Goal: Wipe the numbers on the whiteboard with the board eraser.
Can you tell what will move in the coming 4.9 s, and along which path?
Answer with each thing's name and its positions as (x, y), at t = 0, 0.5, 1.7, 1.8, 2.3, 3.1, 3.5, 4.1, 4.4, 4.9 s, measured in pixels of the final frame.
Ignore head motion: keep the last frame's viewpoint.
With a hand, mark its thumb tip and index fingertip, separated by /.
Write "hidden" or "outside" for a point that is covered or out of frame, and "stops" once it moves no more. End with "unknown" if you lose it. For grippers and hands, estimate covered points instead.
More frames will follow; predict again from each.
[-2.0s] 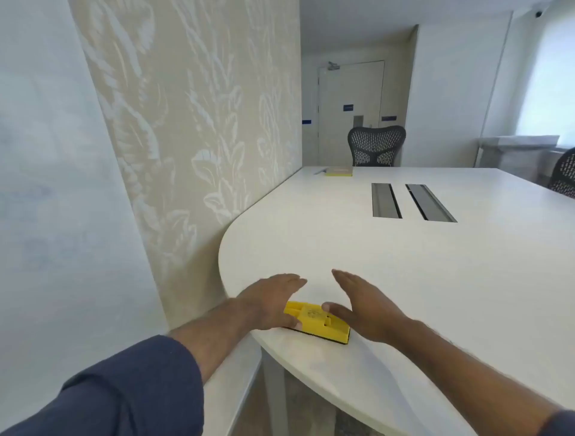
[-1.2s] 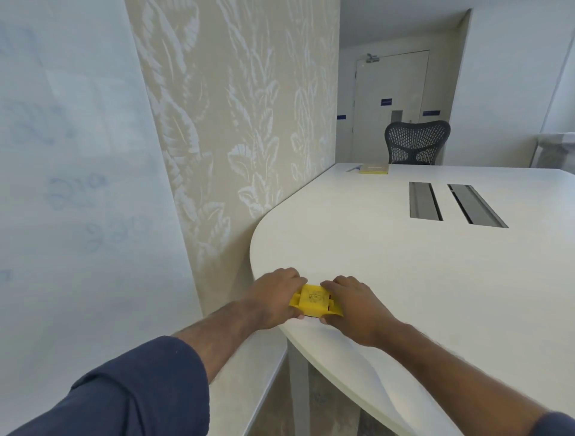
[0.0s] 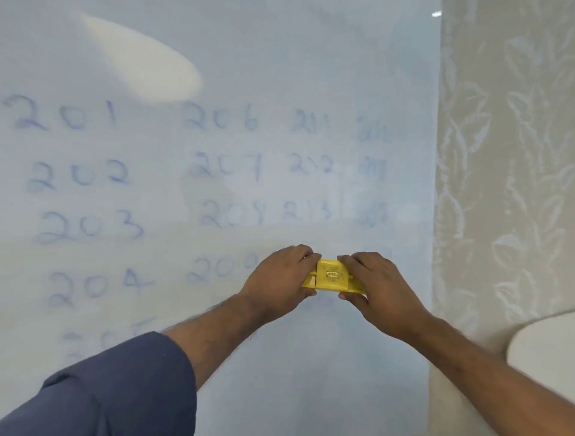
yellow board eraser: (332, 276) (226, 240) (132, 130) (128, 118) (123, 144) (101, 137) (70, 116) (46, 99) (62, 132) (25, 115)
left hand: (314, 288)/(316, 254) (200, 262)/(203, 224) outside outside outside outside stops
right hand: (341, 297)/(341, 262) (230, 258)/(228, 221) (129, 140)/(138, 105) (127, 131)/(134, 95) (123, 156)/(130, 123) (106, 150)/(98, 111) (74, 133)/(71, 93) (52, 119)/(46, 77) (67, 145)/(55, 107) (34, 133)/(19, 90)

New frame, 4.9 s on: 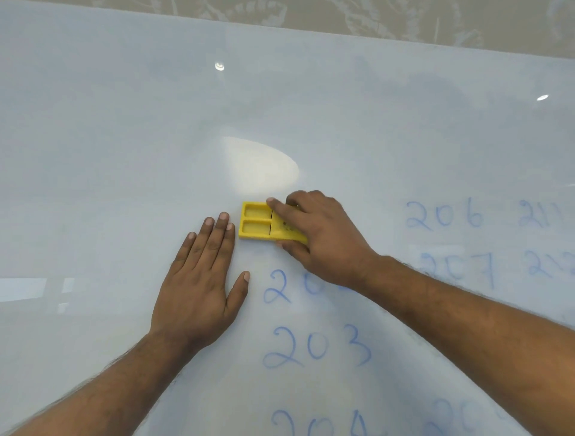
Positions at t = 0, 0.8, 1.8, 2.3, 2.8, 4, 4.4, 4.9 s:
yellow board eraser: (283, 223) (322, 228) (345, 263) (348, 265) (338, 311) (307, 332) (327, 298) (345, 341)
left hand: (241, 270)/(226, 224) (236, 269)/(223, 226) (237, 284)/(223, 238) (235, 302)/(220, 255) (232, 313)/(217, 266) (228, 331)/(214, 282) (226, 337)/(212, 288) (221, 355)/(207, 305)
right hand: (283, 240)/(277, 200) (323, 242)/(317, 204) (342, 284)/(336, 243) (346, 278)/(342, 238) (336, 313)/(327, 273) (308, 344)/(295, 302) (319, 314)/(317, 273) (342, 353)/(334, 310)

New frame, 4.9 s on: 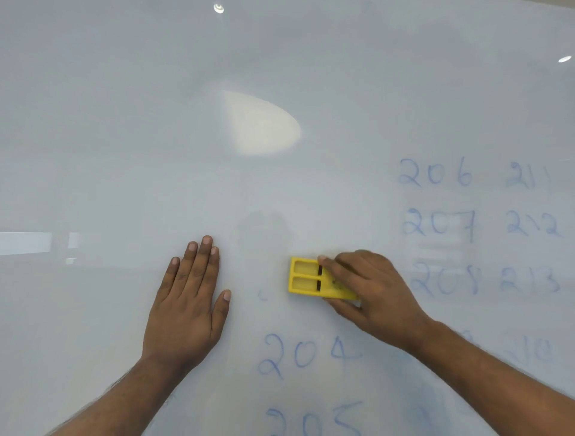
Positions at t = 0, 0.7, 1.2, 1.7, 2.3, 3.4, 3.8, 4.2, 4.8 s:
yellow board eraser: (332, 280) (313, 318) (285, 341) (300, 321) (330, 346) (340, 389) outside (289, 397) outside
left hand: (222, 289)/(209, 246) (220, 299)/(207, 257) (218, 307)/(204, 265) (216, 312)/(203, 270) (214, 319)/(200, 276) (212, 343)/(196, 299) (210, 352)/(195, 308) (210, 354)/(194, 310) (210, 358)/(196, 312)
right hand: (328, 289)/(324, 254) (314, 321)/(308, 285) (282, 350)/(276, 316) (295, 336)/(294, 299) (330, 352)/(324, 317) (341, 402)/(334, 363) outside (290, 408)/(280, 372) outside

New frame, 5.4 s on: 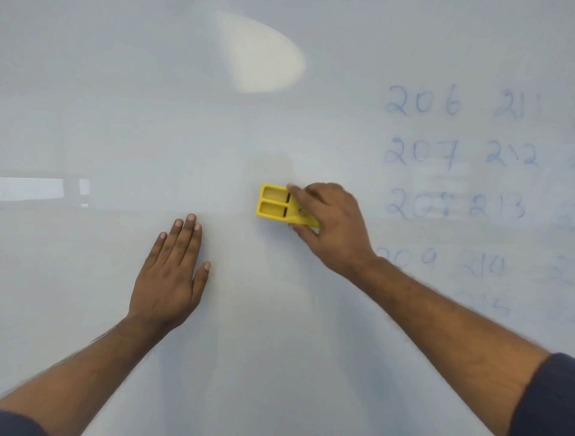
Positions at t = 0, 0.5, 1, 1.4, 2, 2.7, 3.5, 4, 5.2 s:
yellow board eraser: (298, 208) (419, 187) (521, 143) (508, 93) (462, 83) (451, 77) (442, 74) (445, 115) (430, 122)
left hand: (204, 260)/(193, 223) (281, 193)/(267, 153) (368, 137)/(354, 96) (375, 104)/(359, 65) (370, 108)/(360, 67) (369, 110)/(358, 70) (362, 117)/(355, 80) (360, 121)/(353, 86) (355, 147)/(347, 110)
right hand: (293, 221)/(294, 185) (416, 201)/(426, 161) (508, 153)/(532, 113) (494, 100)/(523, 60) (447, 90)/(454, 58) (434, 85)/(436, 58) (424, 79)/(423, 53) (430, 124)/(426, 96) (412, 128)/(414, 102)

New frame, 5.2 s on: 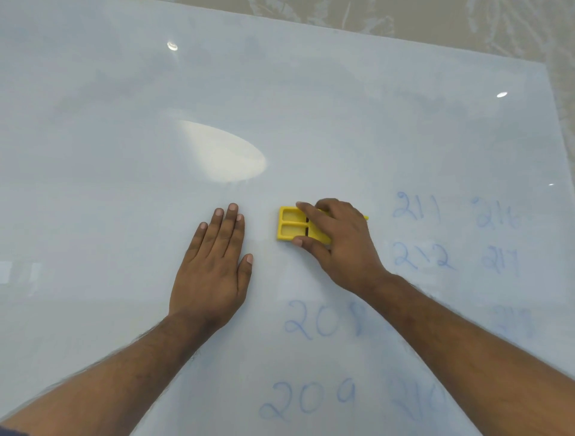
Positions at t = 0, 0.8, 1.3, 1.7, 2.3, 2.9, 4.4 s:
yellow board eraser: (319, 227) (342, 239) (359, 299) (358, 284) (366, 336) (330, 340) (292, 380)
left hand: (243, 252)/(233, 214) (241, 268)/(232, 227) (239, 283)/(230, 243) (238, 295)/(228, 254) (236, 316)/(226, 273) (236, 321)/(226, 278) (227, 365)/(217, 318)
right hand: (298, 234)/(302, 205) (324, 248)/(325, 219) (342, 309)/(338, 276) (340, 296)/(340, 263) (350, 345)/(344, 307) (314, 357)/(308, 318) (269, 405)/(270, 360)

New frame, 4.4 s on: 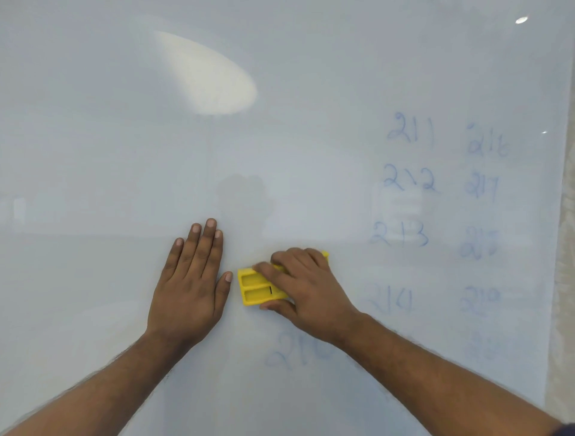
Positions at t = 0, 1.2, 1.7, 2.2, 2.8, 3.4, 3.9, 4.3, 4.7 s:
yellow board eraser: (282, 280) (333, 281) (320, 312) (288, 352) (322, 355) (368, 242) (419, 218) (448, 187) (450, 167)
left hand: (224, 269)/(212, 229) (220, 276)/(210, 237) (221, 289)/(210, 250) (224, 303)/(212, 263) (223, 305)/(212, 264) (223, 305)/(212, 265) (259, 268)/(244, 223) (322, 187)/(310, 144) (339, 159)/(326, 118)
right hand: (262, 298)/(262, 264) (320, 298)/(312, 266) (299, 324)/(301, 289) (270, 371)/(266, 337) (315, 383)/(298, 362) (353, 254)/(355, 220) (402, 221)/(413, 193) (438, 182)/(457, 158) (439, 158)/(456, 136)

